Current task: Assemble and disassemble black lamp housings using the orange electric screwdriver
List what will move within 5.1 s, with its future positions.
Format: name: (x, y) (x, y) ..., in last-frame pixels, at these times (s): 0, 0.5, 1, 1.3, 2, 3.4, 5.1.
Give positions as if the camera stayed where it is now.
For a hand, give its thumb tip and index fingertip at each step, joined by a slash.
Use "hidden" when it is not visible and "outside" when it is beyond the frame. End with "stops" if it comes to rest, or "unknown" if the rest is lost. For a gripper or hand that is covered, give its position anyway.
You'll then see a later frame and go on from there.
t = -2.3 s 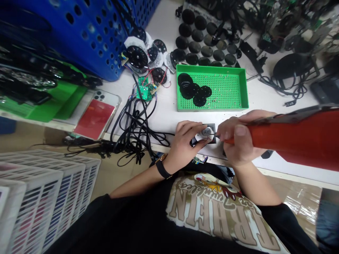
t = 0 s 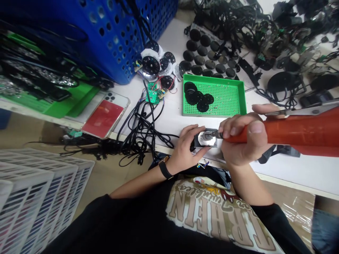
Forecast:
orange electric screwdriver: (289, 133) (275, 127) (279, 127) (284, 142) (279, 133) (314, 128) (277, 122)
left hand: (208, 145)/(207, 129) (201, 142)/(201, 143) (201, 140)/(200, 143) (200, 141)/(201, 141) (200, 144)/(203, 142) (207, 149)/(211, 145) (205, 148)/(212, 144)
right hand: (253, 122)/(258, 114) (226, 123)/(231, 117) (222, 124)/(221, 119) (235, 133)/(239, 126) (219, 128)/(218, 123) (262, 135)/(270, 106) (218, 123)/(223, 120)

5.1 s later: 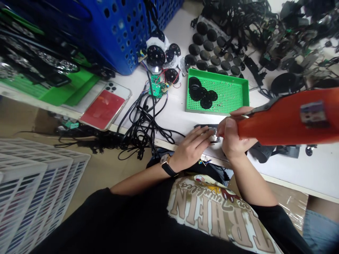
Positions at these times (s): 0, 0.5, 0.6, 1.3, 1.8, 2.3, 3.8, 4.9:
orange electric screwdriver: (283, 121) (334, 174) (338, 175) outside (321, 125) (287, 104) (271, 119) (289, 135)
white LED lamp module with wires: (212, 133) (211, 135) (211, 134) (212, 135) (212, 134) (213, 133) hidden (196, 143)
left hand: (208, 145)/(215, 141) (210, 145)/(217, 144) (211, 146)/(216, 146) (216, 146)/(216, 143) (210, 136)/(215, 129) (210, 136)/(215, 131) (210, 136)/(209, 127) (196, 143)/(196, 143)
right hand: (223, 120)/(228, 118) (290, 158)/(292, 141) (284, 158)/(291, 142) (291, 152)/(295, 137) (256, 118)/(260, 112) (229, 114)/(232, 110) (211, 122)/(216, 117) (224, 130)/(225, 125)

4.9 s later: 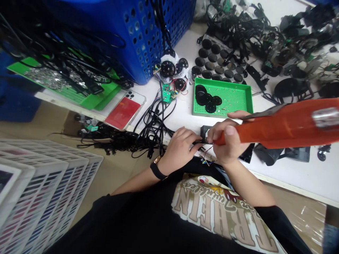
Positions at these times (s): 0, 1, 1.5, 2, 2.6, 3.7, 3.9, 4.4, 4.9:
orange electric screwdriver: (281, 128) (295, 114) (280, 108) (251, 103) (307, 123) outside (320, 126) outside outside
white LED lamp module with wires: (201, 143) (213, 135) (211, 135) (213, 136) (216, 136) (213, 139) (214, 136) (207, 135) (217, 136)
left hand: (201, 143)/(201, 143) (216, 138)/(216, 128) (212, 136)/(213, 129) (213, 136)/(213, 131) (218, 137)/(220, 131) (212, 137)/(217, 128) (212, 135)/(218, 126) (217, 144)/(215, 127) (217, 127)/(216, 118)
right hand: (225, 126)/(226, 123) (236, 116)/(235, 114) (223, 114)/(222, 120) (210, 115)/(215, 112) (257, 118)/(256, 117) (276, 131)/(279, 122) (259, 129)/(265, 121) (276, 134)/(281, 126) (293, 141)/(297, 133)

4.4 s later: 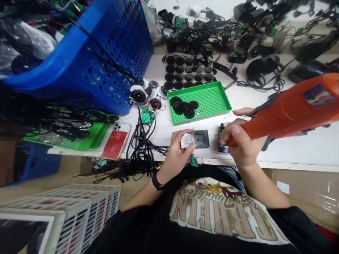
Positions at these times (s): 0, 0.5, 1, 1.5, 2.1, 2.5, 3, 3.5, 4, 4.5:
orange electric screwdriver: (289, 113) (307, 119) (310, 112) (265, 70) (256, 67) (266, 114) (270, 119) (267, 120) (273, 118) (282, 116)
white LED lamp module with wires: (188, 141) (198, 140) (198, 140) (198, 140) (196, 139) (199, 145) stops
black perforated disc: hidden hidden (192, 105) (181, 112) (192, 138) (200, 145) stops
left hand: (198, 147)/(193, 132) (196, 130)/(194, 122) (197, 112)/(192, 102) (184, 120)/(182, 107) (196, 146)/(192, 132) (204, 154)/(201, 137) (201, 151)/(202, 139) stops
right hand: (231, 127)/(238, 116) (248, 128)/(253, 118) (246, 126)/(253, 115) (218, 92)/(222, 86) (218, 79)/(215, 80) (254, 105)/(237, 100) (255, 112)/(238, 105) (244, 120)/(231, 109) (247, 118)/(237, 110) (254, 114)/(237, 106)

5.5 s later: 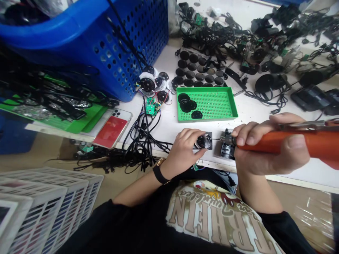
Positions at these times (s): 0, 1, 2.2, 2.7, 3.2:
orange electric screwdriver: (294, 143) (257, 138) (248, 138) (244, 138) (244, 139)
right hand: (291, 134)/(277, 121) (250, 131)/(239, 119) (241, 132)/(234, 119) (237, 131)/(232, 124) (233, 132)/(230, 125)

